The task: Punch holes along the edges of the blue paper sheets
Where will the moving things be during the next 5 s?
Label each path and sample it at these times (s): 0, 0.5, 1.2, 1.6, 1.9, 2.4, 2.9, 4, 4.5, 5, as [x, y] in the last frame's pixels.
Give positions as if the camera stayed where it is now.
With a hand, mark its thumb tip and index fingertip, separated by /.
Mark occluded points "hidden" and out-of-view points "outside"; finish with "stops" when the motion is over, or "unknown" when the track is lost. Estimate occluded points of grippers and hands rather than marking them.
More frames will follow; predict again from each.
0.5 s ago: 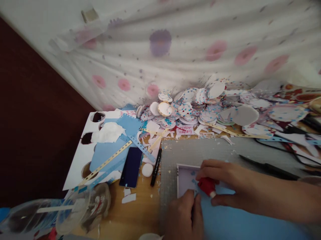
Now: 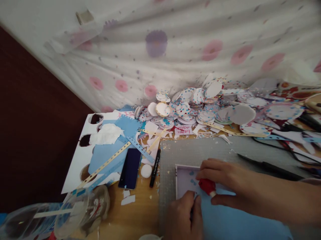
small red craft punch: [207, 187] [204, 191] [208, 192] [203, 185] [202, 182] [208, 189] [206, 194] [206, 183] [208, 188] [208, 189]
blue paper sheet with punched edges: [236, 223] [231, 223] [229, 227] [227, 228] [225, 225] [225, 225] [224, 230] [223, 221] [220, 222] [219, 226]
left hand: [195, 197]/[199, 210] [194, 198]/[200, 210] [199, 203]/[199, 203] [229, 205]/[203, 191] [225, 199]/[205, 192] [195, 199]/[188, 208] [218, 223]/[201, 194] [197, 199]/[194, 190] [196, 196]/[195, 192] [215, 210]/[198, 185]
right hand: [210, 199]/[204, 193] [210, 213]/[206, 200] [212, 203]/[213, 203] [205, 192]/[205, 192] [201, 187]/[199, 184] [206, 202]/[210, 197] [206, 201]/[207, 200] [209, 192]/[199, 182] [207, 202]/[206, 193] [211, 198]/[211, 199]

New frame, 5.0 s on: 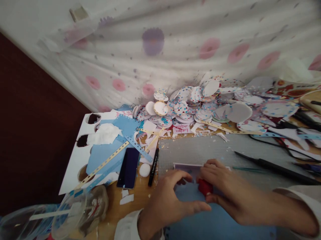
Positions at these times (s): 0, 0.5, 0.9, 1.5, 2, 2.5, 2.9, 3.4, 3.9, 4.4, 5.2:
small red craft punch: [205, 187] [203, 191] [206, 192] [207, 184] [207, 177] [209, 193] [215, 180] [218, 197] [223, 209] stops
blue paper sheet with punched edges: [216, 223] [214, 224] [215, 224] [221, 218] [222, 214] [224, 224] [222, 216] [218, 223] [217, 227] stops
left hand: [212, 208]/[196, 184] [221, 213]/[198, 192] [220, 212]/[199, 195] [195, 182]/[196, 184] [195, 181]/[193, 180] [192, 204]/[190, 202] [186, 200]/[182, 202] [191, 184]/[192, 188] [180, 174]/[184, 183] [197, 185]/[203, 187] [193, 184]/[196, 190]
right hand: [209, 196]/[208, 197] [211, 199]/[198, 196] [211, 201]/[201, 199] [207, 194]/[205, 190] [205, 181]/[205, 185] [210, 205]/[211, 199] [215, 193]/[215, 187] [223, 206]/[217, 201] [238, 219]/[225, 217] [236, 221]/[223, 219] [232, 220]/[220, 217]

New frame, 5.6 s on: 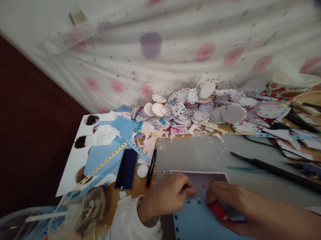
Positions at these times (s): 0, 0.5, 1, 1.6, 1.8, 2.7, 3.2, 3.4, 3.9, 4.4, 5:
small red craft punch: [217, 210] [216, 207] [219, 208] [220, 203] [219, 197] [209, 198] [205, 190] [204, 192] [203, 191] [206, 192] [208, 194]
blue paper sheet with punched edges: [211, 227] [210, 225] [212, 226] outside outside outside [220, 228] [219, 226] [222, 230] [220, 226] [219, 229]
left hand: [193, 192]/[194, 193] [197, 196]/[202, 197] [187, 186]/[197, 187] [201, 190]/[198, 191] [195, 195]/[198, 192] [190, 195]/[197, 196] [187, 189]/[194, 193] [191, 193]/[192, 193] [220, 210]/[197, 194] [213, 212]/[197, 197] [199, 199]/[195, 202]
right hand: [227, 219]/[216, 216] [224, 217]/[215, 214] [227, 220]/[216, 214] [223, 215]/[219, 210] [219, 210]/[215, 202] [211, 214]/[209, 205] [204, 205]/[208, 198] [203, 200]/[202, 193] [209, 198]/[204, 196] [206, 204]/[203, 195] [211, 210]/[198, 188]

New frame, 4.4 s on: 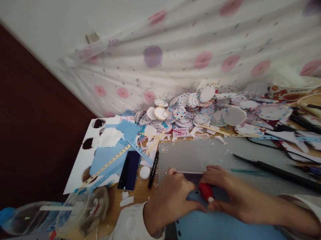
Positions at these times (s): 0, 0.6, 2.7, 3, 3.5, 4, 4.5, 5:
small red craft punch: [206, 191] [209, 193] [212, 197] [207, 194] [203, 190] [207, 196] [210, 184] [216, 200]
blue paper sheet with punched edges: [221, 225] [219, 229] [217, 233] [216, 237] [215, 235] [213, 236] [208, 230] [204, 232]
left hand: [213, 211]/[198, 197] [200, 198]/[196, 201] [210, 217]/[196, 202] [225, 222]/[203, 196] [216, 214]/[201, 194] [206, 210]/[201, 204] [201, 216]/[196, 203] [198, 205]/[196, 199]
right hand: [205, 203]/[203, 194] [211, 209]/[198, 187] [210, 209]/[212, 203] [208, 203]/[206, 200] [204, 200]/[199, 192] [206, 212]/[201, 197] [208, 191]/[208, 190] [219, 211]/[213, 204]

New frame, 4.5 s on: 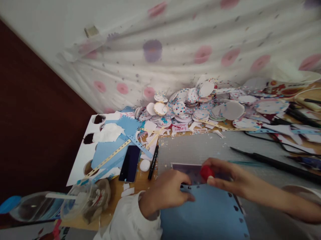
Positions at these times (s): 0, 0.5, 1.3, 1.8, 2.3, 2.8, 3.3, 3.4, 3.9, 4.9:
small red craft punch: [207, 173] [212, 187] [212, 187] [217, 191] [219, 191] [213, 187] [212, 184] [212, 183] [211, 185] [206, 179]
blue paper sheet with punched edges: [205, 215] [200, 216] [202, 213] [204, 215] [206, 216] [209, 216] [209, 216] [209, 216] [208, 216] [211, 217]
left hand: [198, 203]/[193, 192] [195, 193]/[193, 188] [198, 179]/[199, 181] [188, 173]/[190, 175] [197, 174]/[187, 178] [203, 191]/[202, 190] [204, 193]/[202, 187] [207, 193]/[206, 189] [202, 187]/[202, 187] [216, 194]/[208, 178]
right hand: [204, 179]/[205, 178] [215, 198]/[209, 191] [218, 192]/[205, 193] [222, 196]/[210, 197] [225, 196]/[212, 197] [213, 198]/[211, 193] [212, 199]/[210, 190] [212, 199]/[209, 190] [215, 197]/[209, 190] [207, 185]/[206, 184]

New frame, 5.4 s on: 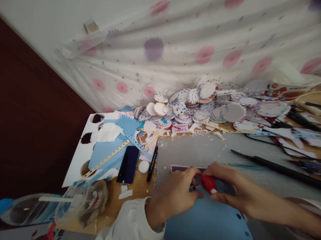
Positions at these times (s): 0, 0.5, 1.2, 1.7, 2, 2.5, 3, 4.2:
small red craft punch: [209, 183] [214, 179] [209, 184] [211, 188] [211, 184] [210, 181] [221, 176] [213, 151]
blue paper sheet with punched edges: [209, 219] [205, 217] [204, 218] [204, 218] [208, 225] [210, 220] [203, 215] [192, 208]
left hand: [203, 197]/[205, 178] [202, 194]/[200, 194] [202, 197]/[200, 202] [203, 195]/[203, 193] [230, 215]/[211, 183] [219, 198]/[210, 187] [203, 203]/[197, 200] [185, 178]/[193, 177]
right hand: [208, 194]/[202, 183] [214, 189]/[207, 175] [211, 196]/[197, 179] [212, 194]/[208, 190] [214, 189]/[212, 190] [211, 188]/[207, 186] [226, 188]/[213, 169] [212, 154]/[207, 146]

